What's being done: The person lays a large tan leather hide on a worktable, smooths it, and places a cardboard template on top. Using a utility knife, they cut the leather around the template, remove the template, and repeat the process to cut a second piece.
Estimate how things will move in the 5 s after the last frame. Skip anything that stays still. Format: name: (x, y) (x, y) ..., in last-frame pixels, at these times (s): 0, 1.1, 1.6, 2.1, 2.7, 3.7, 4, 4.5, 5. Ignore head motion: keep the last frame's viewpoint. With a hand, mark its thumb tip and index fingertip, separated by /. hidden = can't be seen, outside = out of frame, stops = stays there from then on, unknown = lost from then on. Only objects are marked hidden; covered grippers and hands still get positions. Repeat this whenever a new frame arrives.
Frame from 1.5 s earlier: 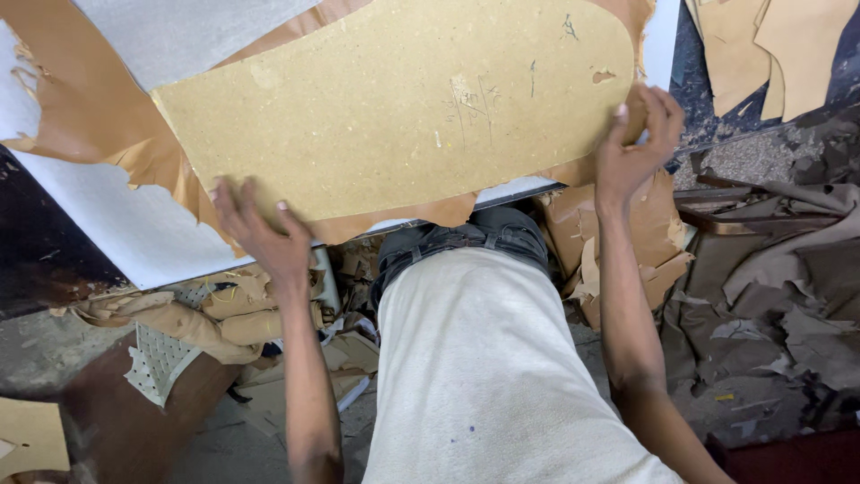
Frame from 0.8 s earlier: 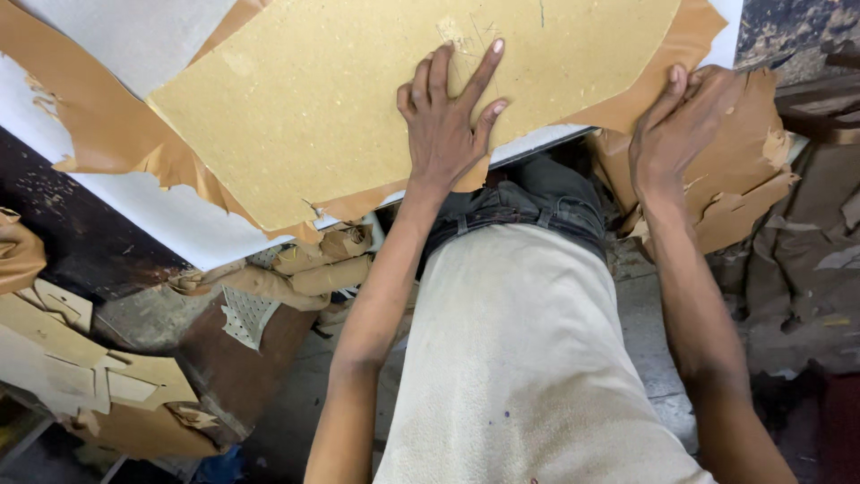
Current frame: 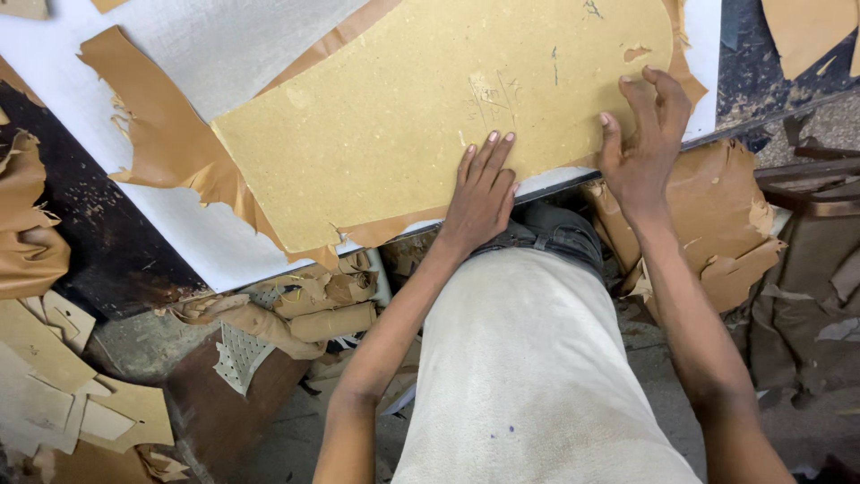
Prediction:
yellow cardboard template: (443, 114) (403, 127) (381, 88) (384, 89) (377, 100) (406, 92) (369, 131) (376, 124) (429, 97)
tan leather hide: (175, 141) (175, 141) (150, 97) (161, 120) stops
teal utility knife: hidden outside outside outside outside (591, 179) (468, 304) (456, 292) (681, 54)
left hand: (515, 189)/(509, 180) (501, 154)/(497, 133) (532, 46)/outside (543, 27)/outside (447, 62)/(443, 25) (338, 203)/(275, 190) (335, 204)/(267, 189) (340, 196)/(268, 186) (332, 193)/(269, 183)
right hand: (611, 117)/(630, 94) (577, 47)/(574, 29) outside outside outside (562, 141)/(571, 135) (460, 244)/(453, 227) (453, 229)/(445, 212) (636, 63)/(660, 40)

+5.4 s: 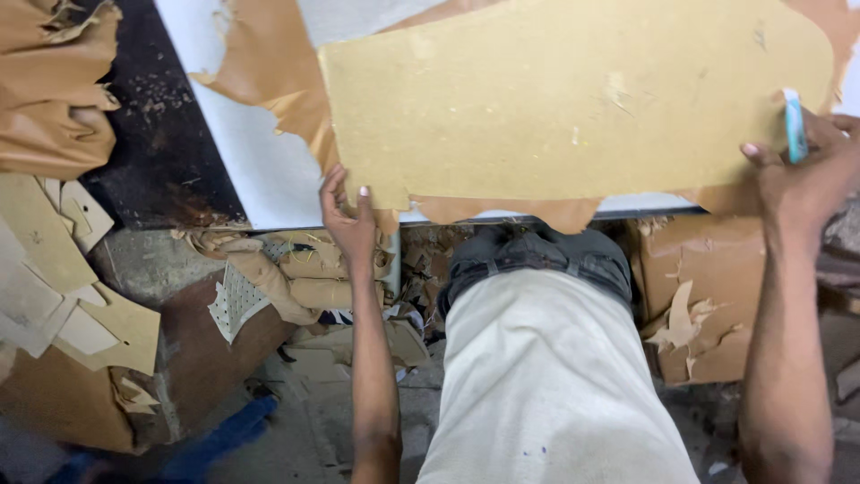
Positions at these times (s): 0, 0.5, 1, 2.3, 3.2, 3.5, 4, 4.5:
yellow cardboard template: (578, 108) (479, 91) (508, 113) (396, 108) (401, 73) (408, 85) (438, 71) (448, 84)
tan leather hide: (275, 74) (275, 74) (275, 74) (412, 184) (409, 182) (413, 183) (410, 192) (408, 194)
teal utility knife: (794, 126) hidden hidden (118, 211) (148, 170) (159, 172) (198, 185) (210, 200)
left hand: (363, 192)/(346, 172) (318, 214)/(306, 204) (436, 269)/(425, 252) (380, 217)/(365, 196) (380, 203)/(373, 189) (384, 211)/(377, 195) (385, 206)/(388, 212) (408, 214)/(416, 226)
right hand: (751, 159)/(786, 128) (720, 134)/(736, 130) (711, 124)/(727, 111) (331, 171)/(325, 128) (354, 165)/(337, 129) (366, 162)/(351, 132) (361, 186)/(331, 140) (361, 189)/(337, 143)

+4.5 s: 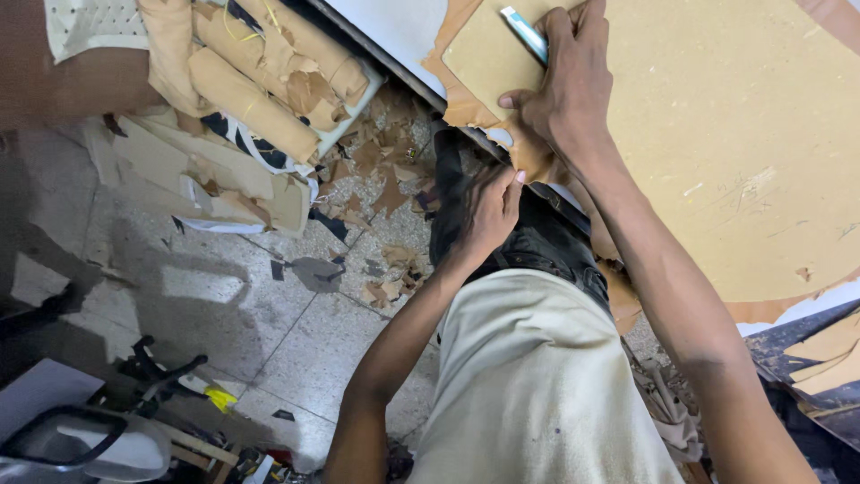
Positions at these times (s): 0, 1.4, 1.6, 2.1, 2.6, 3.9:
yellow cardboard template: (712, 128) (692, 122) (699, 118) (698, 113) (716, 164) (659, 88)
tan leather hide: (531, 151) (551, 164) (551, 164) (551, 164) (551, 164) outside
teal utility knife: (525, 34) (852, 286) (851, 285) (850, 287) (833, 292) (559, 14)
left hand: (523, 174)/(514, 187) (508, 105)/(498, 68) (507, 105)/(497, 66) (492, 92)/(491, 73) (604, 254)/(627, 249) outside
right hand: (503, 103)/(544, 41) (796, 293)/(846, 279) (797, 297)/(838, 283) (793, 287)/(837, 287) (787, 276)/(810, 282) (497, 41)/outside

